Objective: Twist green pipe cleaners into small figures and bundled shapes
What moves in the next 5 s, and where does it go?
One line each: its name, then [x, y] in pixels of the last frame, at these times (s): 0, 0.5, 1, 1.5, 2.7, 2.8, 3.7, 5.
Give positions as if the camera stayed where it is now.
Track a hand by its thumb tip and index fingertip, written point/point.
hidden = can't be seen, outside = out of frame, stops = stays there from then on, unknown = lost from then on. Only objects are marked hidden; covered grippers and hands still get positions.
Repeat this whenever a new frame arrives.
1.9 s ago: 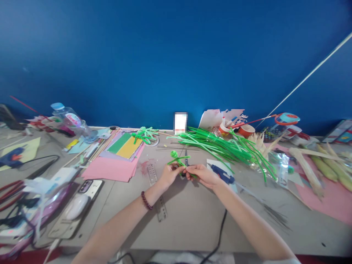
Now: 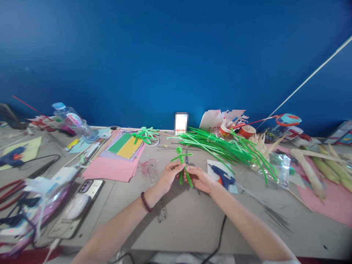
green pipe cleaner stick figure: [183, 164] [182, 163] [178, 162] [176, 161] [178, 160] [178, 160] [178, 165] [181, 165]
left hand: [186, 166]/[186, 169] [183, 163]/[182, 166] [180, 160]/[178, 162] [177, 158]/[175, 160] [182, 161]/[183, 161] [183, 162]/[184, 162] [185, 164]/[185, 167] [187, 166]/[185, 165]
right hand: [186, 170]/[185, 172] [185, 168]/[184, 171] [183, 171]/[182, 169] [184, 169]/[182, 169] [194, 158]/[194, 153] [196, 157]/[194, 154] [187, 167]/[184, 166] [192, 166]/[190, 169]

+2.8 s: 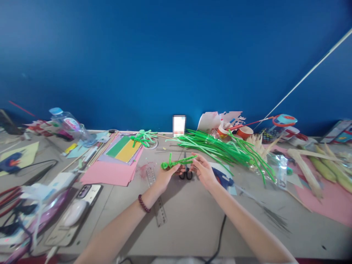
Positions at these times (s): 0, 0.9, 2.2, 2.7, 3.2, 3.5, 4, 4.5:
green pipe cleaner stick figure: [177, 163] [176, 167] [179, 168] [177, 166] [178, 162] [179, 181] stops
left hand: [181, 164]/[182, 165] [183, 167]/[183, 169] [186, 169]/[183, 167] [179, 164]/[179, 165] [167, 157]/[178, 162] [177, 165]/[183, 174] [182, 177]/[187, 179] [182, 171]/[187, 175]
right hand: [194, 160]/[193, 156] [186, 170]/[182, 168] [190, 168]/[189, 171] [187, 168]/[185, 164] [193, 160]/[193, 160] [190, 164]/[189, 163] [185, 164]/[184, 162] [181, 161]/[183, 164]

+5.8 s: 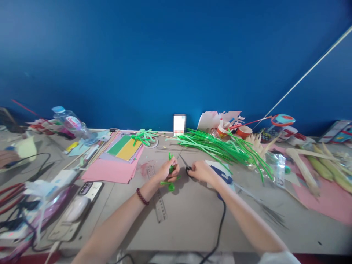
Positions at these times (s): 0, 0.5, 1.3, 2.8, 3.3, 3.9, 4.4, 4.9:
green pipe cleaner stick figure: [171, 173] [174, 173] [172, 179] [171, 180] [172, 180] [172, 177] stops
black-handled scissors: [186, 166] [191, 163] [193, 171] [193, 173] [192, 169] [189, 165] [187, 168] [187, 169]
left hand: [175, 157]/[174, 166] [176, 159]/[179, 164] [179, 168]/[178, 175] [180, 169]/[178, 177] [179, 167]/[178, 175] [176, 162]/[178, 171] [179, 165]/[180, 171] [182, 167]/[182, 171]
right hand: [189, 172]/[194, 176] [192, 168]/[192, 170] [194, 176]/[195, 176] [192, 178]/[199, 179] [190, 173]/[197, 179] [191, 173]/[193, 172] [191, 168]/[190, 166] [184, 164]/[183, 166]

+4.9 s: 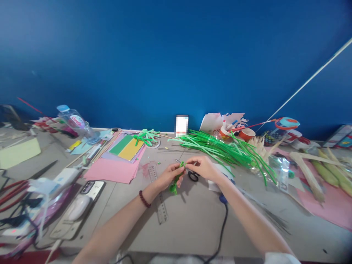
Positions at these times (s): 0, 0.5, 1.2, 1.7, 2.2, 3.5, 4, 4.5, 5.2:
green pipe cleaner stick figure: [177, 178] [177, 179] [177, 180] [177, 180] [177, 180] [176, 181] [182, 178] [181, 173] [185, 172]
left hand: [185, 168]/[184, 173] [183, 166]/[184, 172] [182, 167]/[182, 173] [183, 166]/[184, 172] [183, 166]/[184, 171] [183, 168]/[180, 175] [181, 164]/[184, 165] [179, 161]/[176, 161] [183, 167]/[183, 167]
right hand: [186, 165]/[185, 168] [187, 163]/[184, 166] [186, 166]/[183, 165] [187, 165]/[182, 166] [186, 166]/[182, 165] [184, 169]/[184, 172] [187, 161]/[183, 160] [180, 173]/[181, 173] [184, 169]/[184, 172]

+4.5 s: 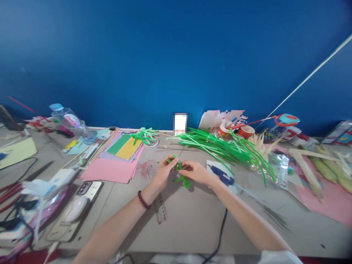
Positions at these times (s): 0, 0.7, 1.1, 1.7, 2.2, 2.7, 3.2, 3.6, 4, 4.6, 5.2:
green pipe cleaner stick figure: [180, 172] [184, 171] [185, 171] [186, 171] [183, 162] [188, 161] [187, 162] [186, 162] [187, 162] [184, 166] [182, 165]
left hand: [177, 160]/[175, 160] [182, 166]/[182, 166] [180, 163]/[178, 165] [177, 160]/[175, 162] [177, 159]/[175, 158] [184, 164]/[192, 170] [190, 172]/[192, 172] [189, 171]/[189, 173] [185, 167]/[186, 171] [183, 164]/[183, 163] [181, 163]/[178, 161]
right hand: [179, 172]/[180, 172] [183, 168]/[183, 171] [184, 168]/[184, 170] [184, 168]/[185, 170] [195, 163]/[185, 158] [186, 161]/[191, 167] [188, 159]/[185, 160] [186, 162]/[185, 162] [187, 161]/[185, 161] [185, 165]/[182, 164] [183, 166]/[185, 164]

